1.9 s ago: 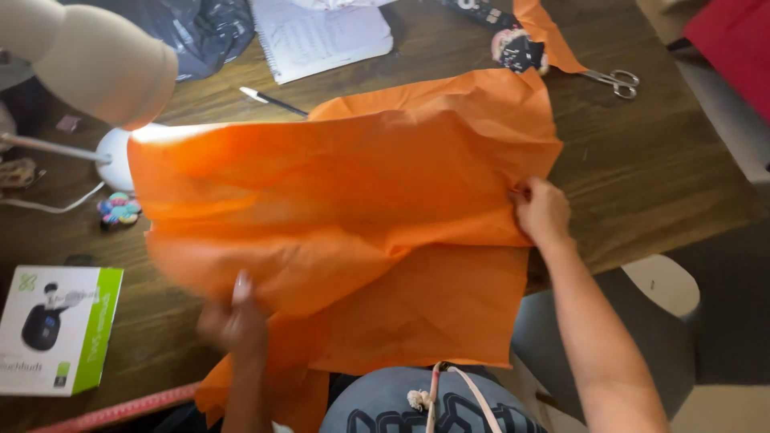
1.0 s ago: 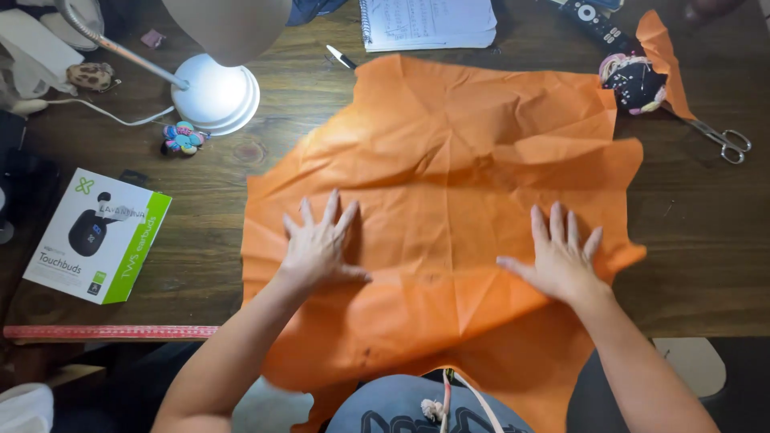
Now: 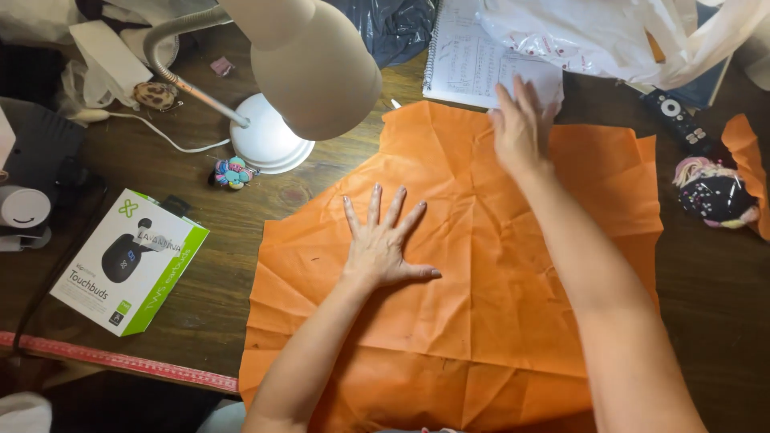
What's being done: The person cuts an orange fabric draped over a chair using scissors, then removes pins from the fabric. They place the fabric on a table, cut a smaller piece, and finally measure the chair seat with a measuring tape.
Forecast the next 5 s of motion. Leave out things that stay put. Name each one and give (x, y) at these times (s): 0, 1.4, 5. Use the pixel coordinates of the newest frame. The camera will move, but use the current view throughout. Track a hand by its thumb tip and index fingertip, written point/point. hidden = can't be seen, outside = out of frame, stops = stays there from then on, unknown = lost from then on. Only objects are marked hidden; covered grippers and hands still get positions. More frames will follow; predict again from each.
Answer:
left hand: (439, 278)/(424, 205) (419, 266)/(409, 194) outside
right hand: (492, 122)/(493, 95) (570, 82)/(582, 79) outside

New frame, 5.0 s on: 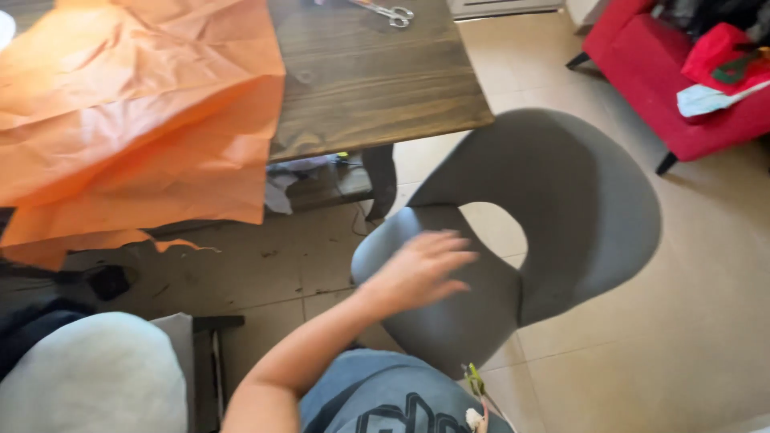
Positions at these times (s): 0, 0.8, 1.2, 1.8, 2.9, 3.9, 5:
yellow and white measuring tape: hidden (440, 296) (456, 336) (423, 325) (413, 331) (376, 322) (405, 266)
left hand: (465, 289)/(472, 258) (383, 281)/(385, 278) (384, 290)/(368, 300) (374, 283)/(391, 290) (394, 288)/(388, 289) (375, 296)/(375, 297) (371, 226)/(370, 230)
right hand: (718, 325)/(740, 308) (470, 302)/(471, 291) (499, 351)/(499, 340) (440, 357)/(462, 348) (431, 366)/(426, 372) (375, 331)/(373, 330) (428, 292)/(429, 301)

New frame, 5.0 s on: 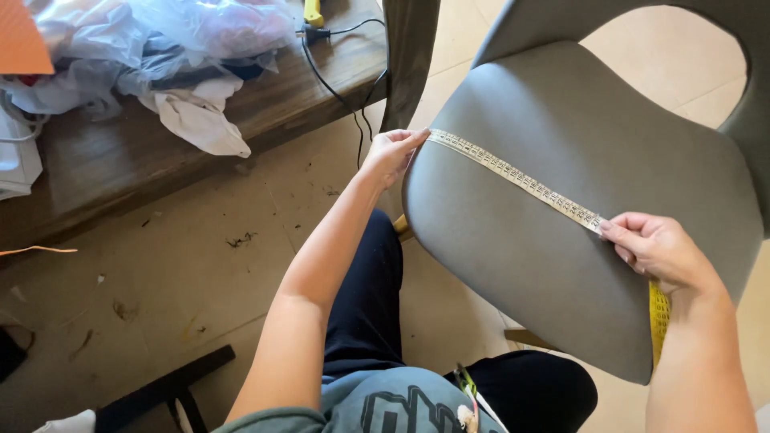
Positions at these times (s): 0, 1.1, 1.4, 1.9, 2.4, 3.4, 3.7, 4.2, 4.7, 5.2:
yellow and white measuring tape: (529, 185) (559, 210) (557, 209) (557, 203) (568, 206) (556, 197) (553, 196) stops
left hand: (430, 130)/(425, 140) (413, 129)/(411, 132) (401, 121)/(399, 126) (404, 113)/(400, 120) (396, 106)/(391, 116) (392, 103)/(387, 115) (391, 104)/(385, 117) (391, 104)/(383, 118) (391, 102)/(383, 109) (395, 105)/(388, 116)
right hand: (601, 224)/(608, 242) (714, 311)/(715, 321) (711, 315)/(713, 308) (705, 307)/(703, 303) (743, 312)/(741, 310) (721, 295)/(715, 292) (714, 293)/(707, 289) (706, 288)/(696, 293) stops

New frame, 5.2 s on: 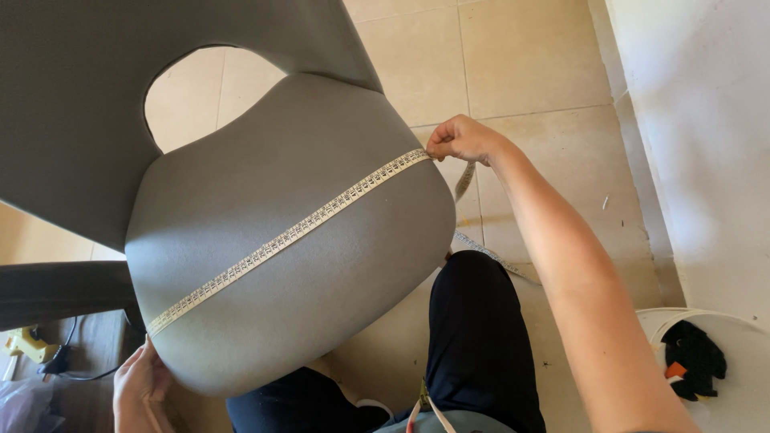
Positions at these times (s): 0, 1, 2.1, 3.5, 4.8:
yellow and white measuring tape: (291, 235) (322, 207) (313, 227) (303, 230) (311, 226)
left hand: (152, 330)/(162, 338) (176, 310)/(178, 325) (177, 319)/(183, 325) (170, 322)/(173, 324) (194, 368)/(172, 341)
right hand: (429, 153)/(427, 156) (471, 124)/(468, 121) (460, 131)/(458, 134) (445, 146)/(445, 144) (460, 174)/(455, 164)

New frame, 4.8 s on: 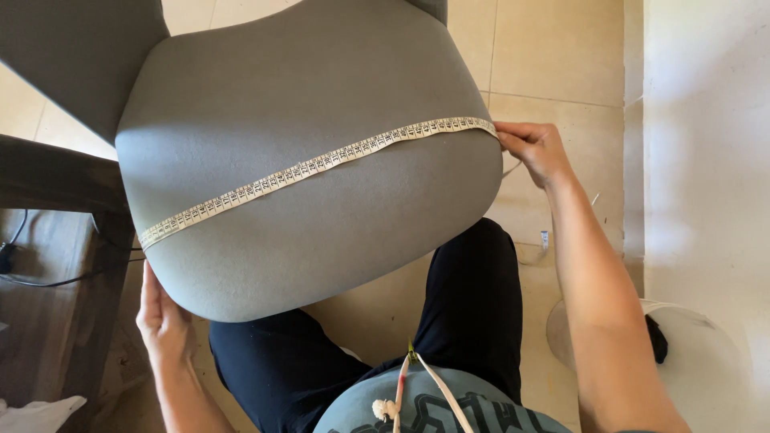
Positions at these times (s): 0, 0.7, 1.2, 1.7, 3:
yellow and white measuring tape: (322, 162) (316, 168) (316, 172) (316, 173) (299, 201)
left hand: (170, 294)/(146, 262) (201, 324)/(162, 304) (223, 327)/(176, 313) (182, 265)/(134, 246) (114, 254)/(68, 262)
right hand: (497, 136)/(492, 124) (500, 182)/(504, 162) (495, 204)/(504, 203) (496, 205)/(504, 201) (501, 193)/(504, 200)

